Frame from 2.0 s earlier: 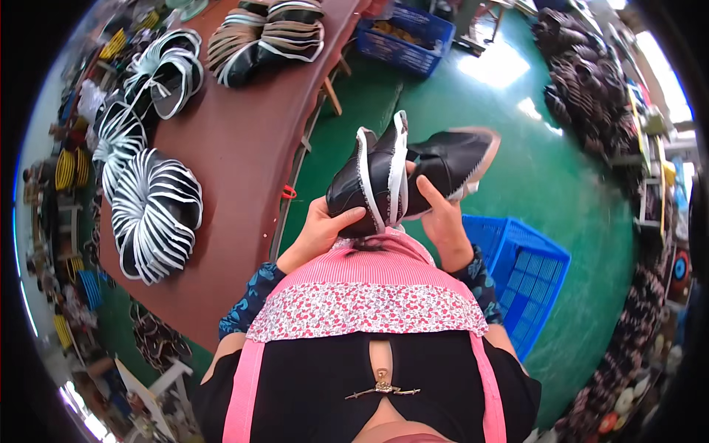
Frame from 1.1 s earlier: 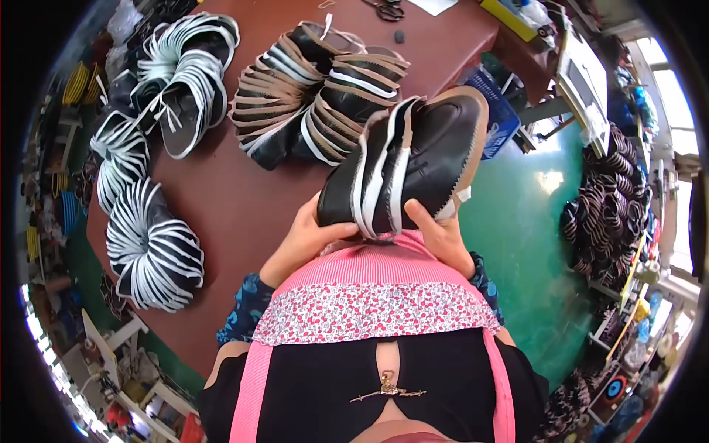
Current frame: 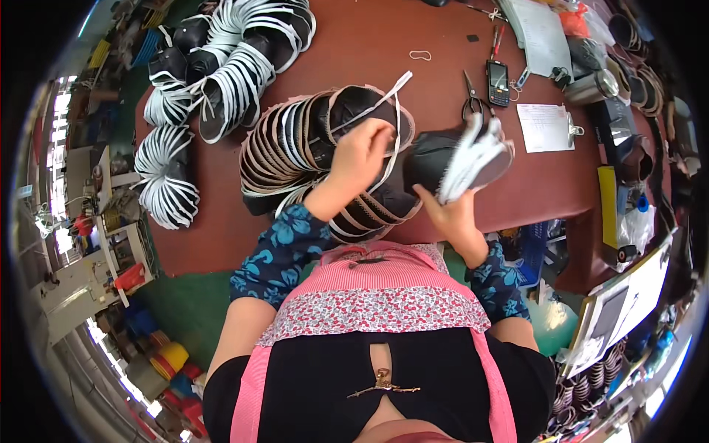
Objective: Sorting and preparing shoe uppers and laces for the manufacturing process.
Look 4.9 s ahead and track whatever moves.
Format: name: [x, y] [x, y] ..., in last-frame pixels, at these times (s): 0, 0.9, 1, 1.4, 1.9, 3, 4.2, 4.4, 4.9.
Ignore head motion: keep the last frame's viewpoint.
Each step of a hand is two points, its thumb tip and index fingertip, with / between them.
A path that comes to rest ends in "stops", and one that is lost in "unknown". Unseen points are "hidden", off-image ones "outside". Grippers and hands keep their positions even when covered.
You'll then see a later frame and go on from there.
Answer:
small bunch of black shoe uppers with white and tan edges: [456, 162] [439, 166] [436, 168] [448, 173] [462, 168] [414, 169] hidden hidden hidden
nested stack of tan-edged black shoe uppers: [366, 208] [366, 208] [366, 208] [366, 208] [366, 208] [356, 201] [364, 207] [346, 208] [344, 203]
white tying lace: [385, 100] [385, 100] [385, 100] [385, 100] [385, 100] [383, 107] [391, 117] [381, 109] [382, 137]
left hand: [385, 130]/[387, 129] [372, 150]/[384, 141] [368, 149]/[381, 140] [374, 158]/[387, 153] [410, 133]/[416, 137] [347, 127]/[352, 117] [372, 140]/[370, 135] [352, 151]/[353, 139] [242, 189]/[230, 186]
right hand: [419, 191]/[424, 173] [387, 215]/[406, 172] [388, 217]/[402, 174] [422, 204]/[406, 179] [421, 191]/[424, 167] [375, 174]/[372, 173] [377, 154]/[374, 138] [365, 147]/[360, 151] [366, 139]/[364, 153]

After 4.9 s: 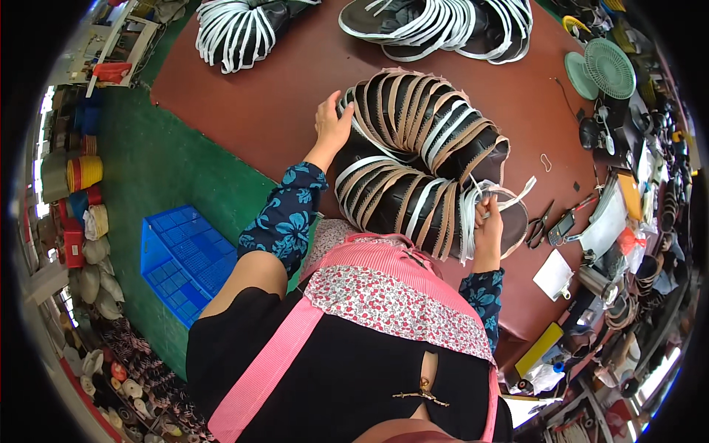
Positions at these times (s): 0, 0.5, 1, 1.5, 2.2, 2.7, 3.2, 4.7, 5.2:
nested stack of tan-edged black shoe uppers: [419, 207] [421, 203] [432, 206] [442, 209] [443, 215] [437, 218] [433, 219] [418, 217] [431, 221]
white tying lace: [498, 199] [502, 203] [504, 201] [504, 199] [507, 205] [511, 217] [507, 219] [497, 217] [498, 219]
left hand: [350, 106]/[339, 89] [395, 96]/[372, 79] [416, 97]/[429, 85] [443, 107]/[481, 111] [469, 136]/[475, 115] [462, 137]/[471, 117] [455, 132]/[463, 117] [354, 192]/[372, 188] [390, 206]/[431, 209]
right hand: [495, 194]/[486, 202] [493, 193]/[485, 203] [496, 193]/[488, 203] [499, 196]/[490, 207] [500, 201]/[492, 212] [500, 213]/[488, 223] [495, 218]/[479, 224] [489, 216]/[475, 225] [489, 217]/[475, 226]

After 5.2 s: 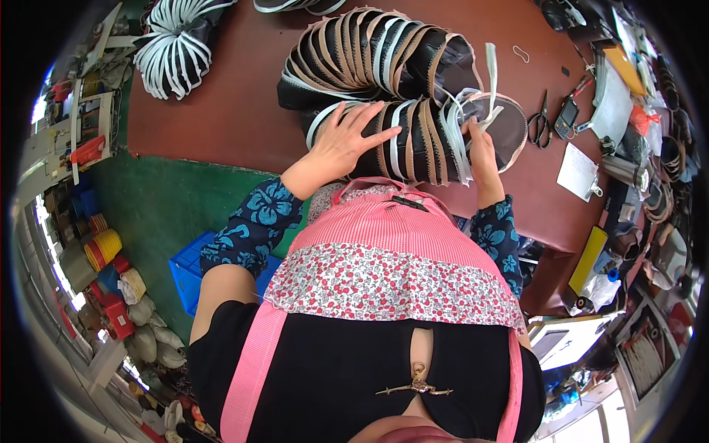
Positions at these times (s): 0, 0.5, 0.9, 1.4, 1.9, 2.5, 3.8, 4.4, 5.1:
nested stack of tan-edged black shoe uppers: [408, 140] [421, 138] [434, 138] [440, 135] [444, 134] [463, 148] [426, 141] [422, 156] [410, 149]
white tying lace: [485, 117] [494, 121] [497, 124] [503, 119] [498, 115] [493, 103] [496, 76] stops
left hand: [357, 139]/[398, 125] [432, 132]/[407, 107] [436, 131]/[458, 117] [466, 128]/[449, 120] [461, 130]/[442, 123] [462, 133]/[445, 127] [320, 98]/[308, 106] [339, 132]/[350, 147] [332, 133]/[342, 141]
right hand: [473, 117]/[463, 132] [480, 121]/[469, 133] [486, 119]/[478, 133] [489, 117]/[482, 132] [488, 122]/[483, 142] [482, 119]/[472, 140] [477, 123]/[448, 138] [426, 141]/[418, 145] [396, 202]/[402, 181]

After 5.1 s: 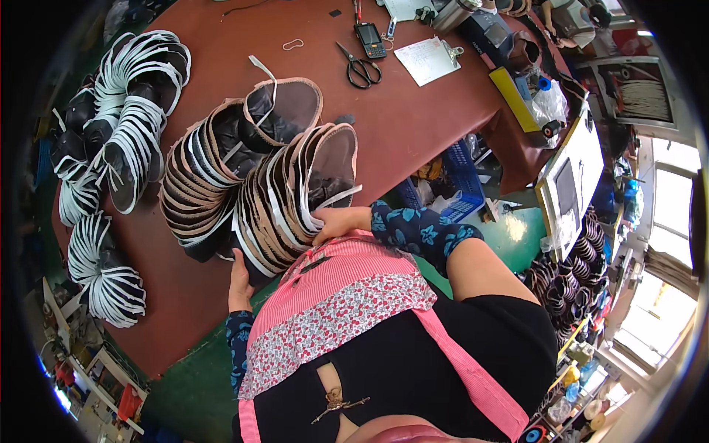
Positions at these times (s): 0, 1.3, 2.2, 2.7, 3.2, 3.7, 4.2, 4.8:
nested stack of tan-edged black shoe uppers: [290, 202] [268, 226] [264, 221] [280, 207] [284, 197] [285, 190] stops
left hand: [239, 248]/[253, 244] [230, 268]/[234, 262] [255, 233]/[242, 229] [263, 219]/[276, 185] [290, 190]/[273, 195] [282, 188]/[280, 179] [285, 188]/[290, 175] [287, 188]/[306, 165]
right hand: [315, 246]/[308, 227] [331, 238]/[317, 222] [320, 244]/[302, 227] [325, 236]/[314, 221] [326, 238]/[315, 215] [326, 235]/[314, 219] [324, 236]/[312, 215] [323, 234]/[312, 213]

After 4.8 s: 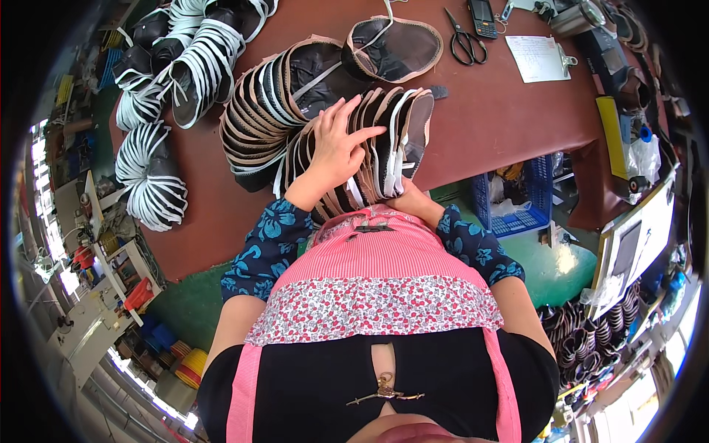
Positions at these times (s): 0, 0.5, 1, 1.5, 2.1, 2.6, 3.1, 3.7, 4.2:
nested stack of tan-edged black shoe uppers: [357, 150] [358, 150] [361, 155] [351, 160] [345, 153] [349, 147] [345, 147] stops
nested stack of tan-edged black shoe uppers: [275, 109] [275, 109] [275, 109] [275, 109] [275, 109] [275, 109] [280, 93] [290, 85] [284, 85]
few nested tan-edged shoe uppers: [393, 50] [393, 50] [393, 50] [393, 50] [393, 50] [388, 49] [328, 54] hidden hidden
white tying lace: [381, 30] [381, 30] [381, 30] [381, 30] [381, 30] [381, 30] [351, 47] [373, 46] [334, 89]
left hand: [355, 144]/[381, 127] [394, 146]/[376, 122] [312, 111]/[308, 103] [290, 194]/[293, 191] [295, 134]/[293, 139] [364, 50]/[361, 51] [325, 90]/[320, 87] [326, 99]/[334, 96] [322, 91]/[322, 89]
right hand: [381, 201]/[377, 175] [383, 203]/[378, 176] [378, 175]/[367, 163] [361, 193]/[350, 189] [344, 141]/[334, 140] [338, 154]/[330, 152] [358, 126]/[354, 129] outside [336, 105]/[349, 98]

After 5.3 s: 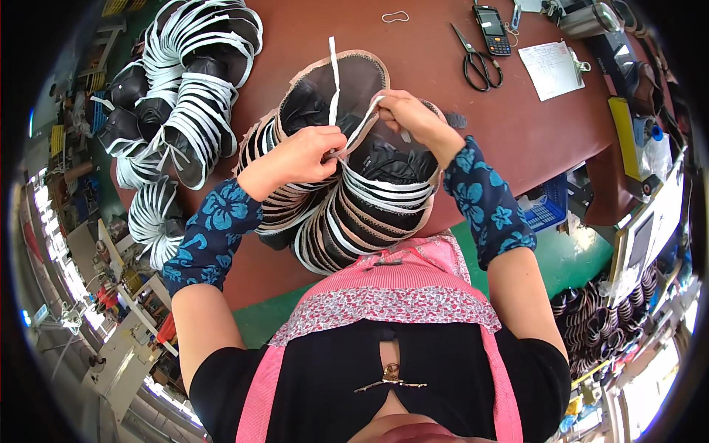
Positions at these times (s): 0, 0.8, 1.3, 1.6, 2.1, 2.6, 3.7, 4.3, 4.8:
white tying lace: [349, 138] [344, 146] [334, 168] [342, 185] [349, 182] [339, 193] [306, 185] [337, 193] [331, 229]
left hand: [331, 160]/[334, 157] [344, 152]/[353, 162] [320, 174]/[315, 167] [324, 192]/[322, 189] [317, 162]/[305, 163] [324, 116]/[314, 134] [329, 202]/[326, 196] [318, 207]/[313, 200] [325, 193]/[332, 182]
right hand: [378, 103]/[373, 113] [353, 170]/[334, 164] [362, 165]/[354, 176] [368, 184]/[367, 198] [426, 172]/[415, 213] [384, 258]/[413, 283] [334, 197]/[332, 191] [337, 204]/[334, 197] [327, 202]/[321, 201]

